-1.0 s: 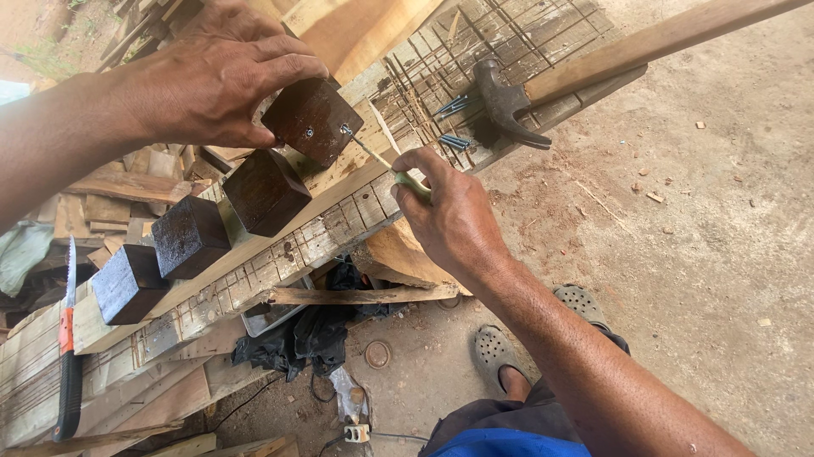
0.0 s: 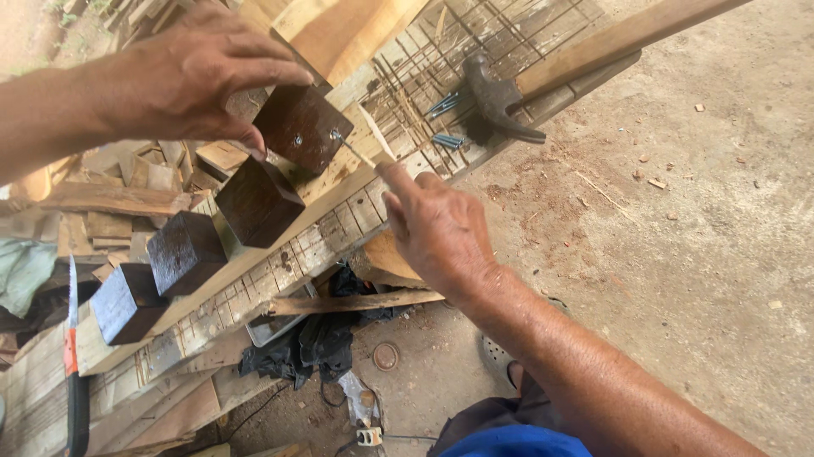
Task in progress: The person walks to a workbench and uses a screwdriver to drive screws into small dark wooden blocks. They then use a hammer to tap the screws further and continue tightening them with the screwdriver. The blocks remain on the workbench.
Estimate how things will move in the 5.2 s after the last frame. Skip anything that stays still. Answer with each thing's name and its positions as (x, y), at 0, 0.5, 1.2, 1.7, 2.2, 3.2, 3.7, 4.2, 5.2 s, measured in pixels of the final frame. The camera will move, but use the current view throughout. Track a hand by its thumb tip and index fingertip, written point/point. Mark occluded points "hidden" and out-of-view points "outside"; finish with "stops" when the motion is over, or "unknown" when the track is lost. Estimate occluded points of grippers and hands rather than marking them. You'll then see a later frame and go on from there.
screwdriver with pale green handle: (379, 171) (385, 185) (386, 189) (384, 190) (391, 186) (386, 184) (380, 191) stops
silver screw: (336, 136) (334, 144) (335, 150) (334, 150) (333, 151) (329, 150) (329, 153) stops
left hand: (257, 151)/(304, 81) (253, 166)/(300, 93) (261, 174)/(310, 102) (262, 179)/(309, 105) (257, 179)/(307, 107) (259, 184)/(302, 108) (257, 185)/(303, 108) (254, 184)/(300, 110) (252, 185)/(294, 110)
right hand: (390, 198)/(384, 170) (390, 198)/(385, 190) (394, 200)/(404, 202) (395, 202)/(407, 208) (402, 199)/(412, 205) (393, 193)/(400, 196) (386, 205)/(386, 204) (381, 200)/(379, 195) (382, 205)/(377, 193)

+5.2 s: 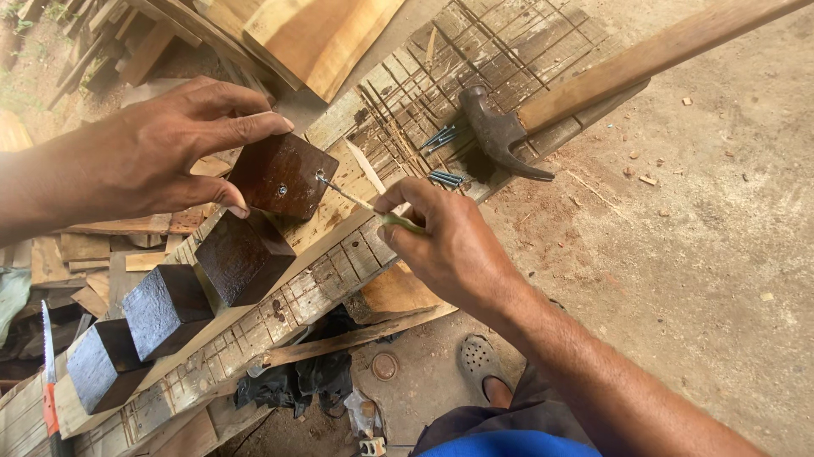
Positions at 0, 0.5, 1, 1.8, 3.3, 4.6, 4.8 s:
screwdriver with pale green handle: (380, 215) (381, 219) (380, 217) (377, 218) (374, 218) (362, 228) (372, 239)
left hand: (241, 210)/(282, 126) (239, 213)/(281, 133) (235, 211)/(284, 134) (236, 212)/(286, 132) (233, 213)/(280, 135) (231, 222)/(280, 140) (235, 217)/(278, 142)
right hand: (387, 227)/(380, 213) (385, 219)/(382, 222) (389, 236)/(388, 239) (383, 235)/(377, 222) (382, 232)/(379, 228) (373, 243)/(357, 228) (378, 255)/(364, 240)

